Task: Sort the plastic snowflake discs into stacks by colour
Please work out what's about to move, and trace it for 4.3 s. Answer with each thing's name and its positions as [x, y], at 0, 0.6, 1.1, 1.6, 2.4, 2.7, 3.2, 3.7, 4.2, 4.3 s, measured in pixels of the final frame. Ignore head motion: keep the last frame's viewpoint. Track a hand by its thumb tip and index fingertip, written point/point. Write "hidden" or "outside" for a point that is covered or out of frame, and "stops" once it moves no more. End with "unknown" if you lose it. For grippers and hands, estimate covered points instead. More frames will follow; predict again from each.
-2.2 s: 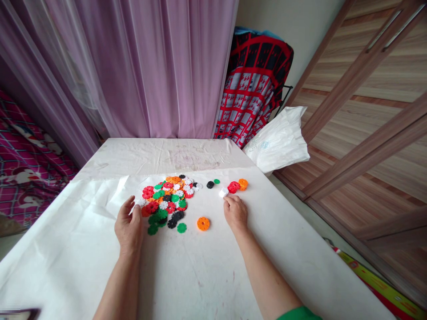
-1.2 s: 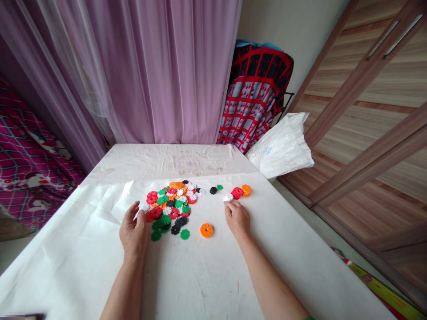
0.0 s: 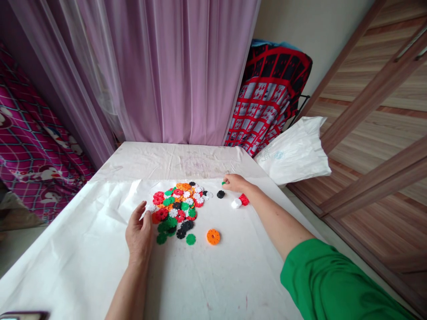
green snowflake disc: [223, 183] [209, 189] stops
orange snowflake disc: hidden hidden hidden hidden hidden hidden hidden [154, 220] [147, 216] [174, 227]
left hand: [147, 211]/[145, 203] [148, 212]/[145, 204] [148, 213]/[147, 203] [152, 243]/[154, 229] [162, 242]/[161, 227] [156, 230]/[153, 217] [157, 221]/[153, 215] [158, 224]/[153, 218] [148, 217]/[147, 221] [170, 225]/[165, 230]
right hand: [225, 187]/[223, 184] [212, 189]/[209, 186] [219, 246]/[218, 222] [207, 235]/[208, 222] [204, 228]/[205, 225] [209, 224]/[208, 225] [211, 225]/[208, 226] [211, 224]/[208, 226] [214, 221]/[211, 222] [218, 216]/[215, 216]

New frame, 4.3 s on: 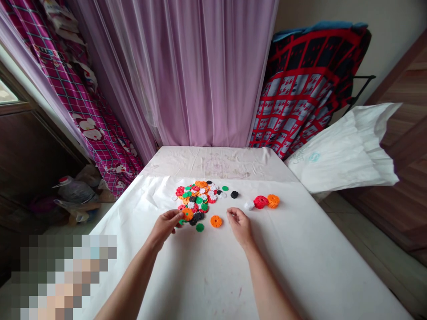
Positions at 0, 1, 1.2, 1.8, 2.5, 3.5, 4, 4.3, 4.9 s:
orange snowflake disc: [187, 214] [217, 219] stops
green snowflake disc: hidden hidden hidden hidden hidden [213, 205] [227, 188] stops
left hand: [185, 212]/[183, 216] [197, 229]/[196, 229] [188, 228]/[188, 226] [186, 234]/[179, 215] [186, 210]/[188, 200] [170, 204]/[172, 202] stops
right hand: [228, 213]/[227, 213] [218, 226]/[217, 212] [218, 225]/[215, 216] [221, 221]/[218, 217] [224, 220]/[219, 219] [211, 208]/[211, 203] [229, 189]/[226, 183] [229, 189]/[225, 183] [218, 210]/[216, 196]

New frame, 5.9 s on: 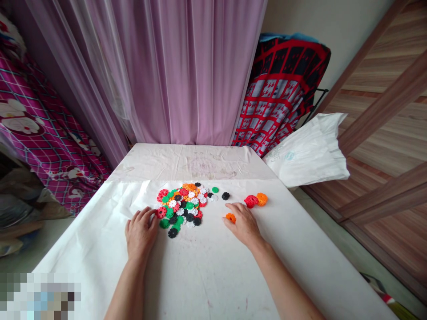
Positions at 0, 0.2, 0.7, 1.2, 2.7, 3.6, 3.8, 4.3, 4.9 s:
pile of mixed-colour discs: [181, 206] [181, 206] [181, 206] [179, 206] [181, 206] [187, 206] [187, 215] stops
left hand: [155, 214]/[156, 212] [155, 215]/[156, 212] [153, 215]/[157, 212] [154, 216]/[158, 212] [161, 202]/[155, 195] [187, 232]/[188, 219] [184, 248]/[180, 223] [175, 243]/[172, 226] [178, 251]/[173, 235]
right hand: [226, 216]/[224, 206] [221, 203]/[217, 201] [207, 193]/[203, 193] [189, 208]/[187, 201] [200, 187]/[198, 181] [198, 214]/[193, 210] [203, 232]/[196, 230] [206, 248]/[198, 241] [192, 246]/[191, 237]

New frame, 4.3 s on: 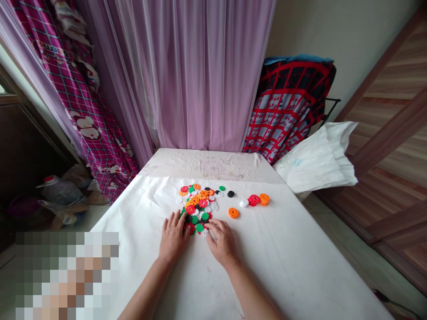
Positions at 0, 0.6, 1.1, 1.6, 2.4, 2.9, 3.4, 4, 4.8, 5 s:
green snowflake disc: hidden hidden hidden [201, 227] [223, 186] [222, 188] [222, 188] [222, 188] hidden hidden
green snowflake disc: hidden hidden hidden hidden hidden hidden [209, 218] [217, 221] [223, 187] [222, 187]
left hand: [186, 225]/[185, 213] [188, 231]/[185, 219] [189, 227]/[187, 216] [191, 222]/[188, 212] [189, 221]/[188, 214] [190, 221]/[188, 213] [187, 217]/[184, 210] [174, 202]/[174, 198] stops
right hand: [210, 232]/[204, 225] [199, 230]/[199, 223] [200, 228]/[199, 221] [202, 228]/[199, 221] [223, 187]/[223, 179] [226, 188]/[223, 182] [209, 221]/[209, 216] [222, 220]/[217, 216] [225, 188]/[224, 183] [224, 188]/[223, 183]

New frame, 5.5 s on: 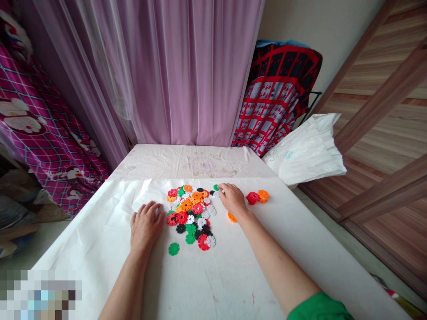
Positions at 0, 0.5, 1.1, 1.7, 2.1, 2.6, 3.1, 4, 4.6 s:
green snowflake disc: hidden [190, 229] [189, 230] [192, 223] [219, 183] [218, 187] [217, 186] [216, 187] hidden
green snowflake disc: [190, 239] [190, 239] [190, 239] [190, 239] [190, 239] [190, 239] [190, 239] [198, 222] [217, 186]
right hand: [221, 191]/[216, 189] [198, 238]/[197, 229] [189, 236]/[192, 230] [198, 218]/[193, 219] [222, 181]/[219, 181] [218, 185]/[216, 182] [216, 189]/[214, 184] [200, 227]/[197, 220] [218, 188]/[216, 186]

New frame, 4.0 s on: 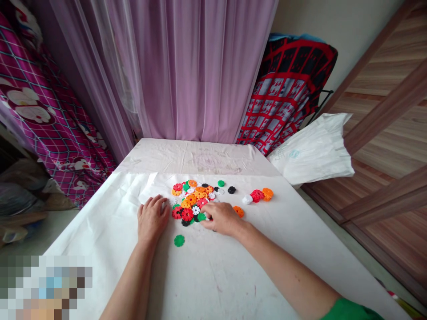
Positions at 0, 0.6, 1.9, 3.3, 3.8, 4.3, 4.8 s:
green snowflake disc: [202, 216] [221, 182] [220, 183] hidden hidden hidden hidden
green snowflake disc: [179, 240] [179, 240] [208, 200] [220, 182] stops
pile of mixed-colour discs: [193, 201] [193, 201] [193, 201] [201, 204] [204, 208] [197, 214] [203, 213]
left hand: [166, 205]/[167, 200] [166, 205]/[167, 200] [166, 205]/[167, 201] [191, 193]/[189, 187] [207, 220]/[204, 202] [203, 186]/[198, 177] [207, 213]/[206, 200]
right hand: [204, 221]/[201, 214] [222, 185]/[220, 182] [207, 204]/[206, 199] [225, 223]/[218, 222] [222, 223]/[214, 222] stops

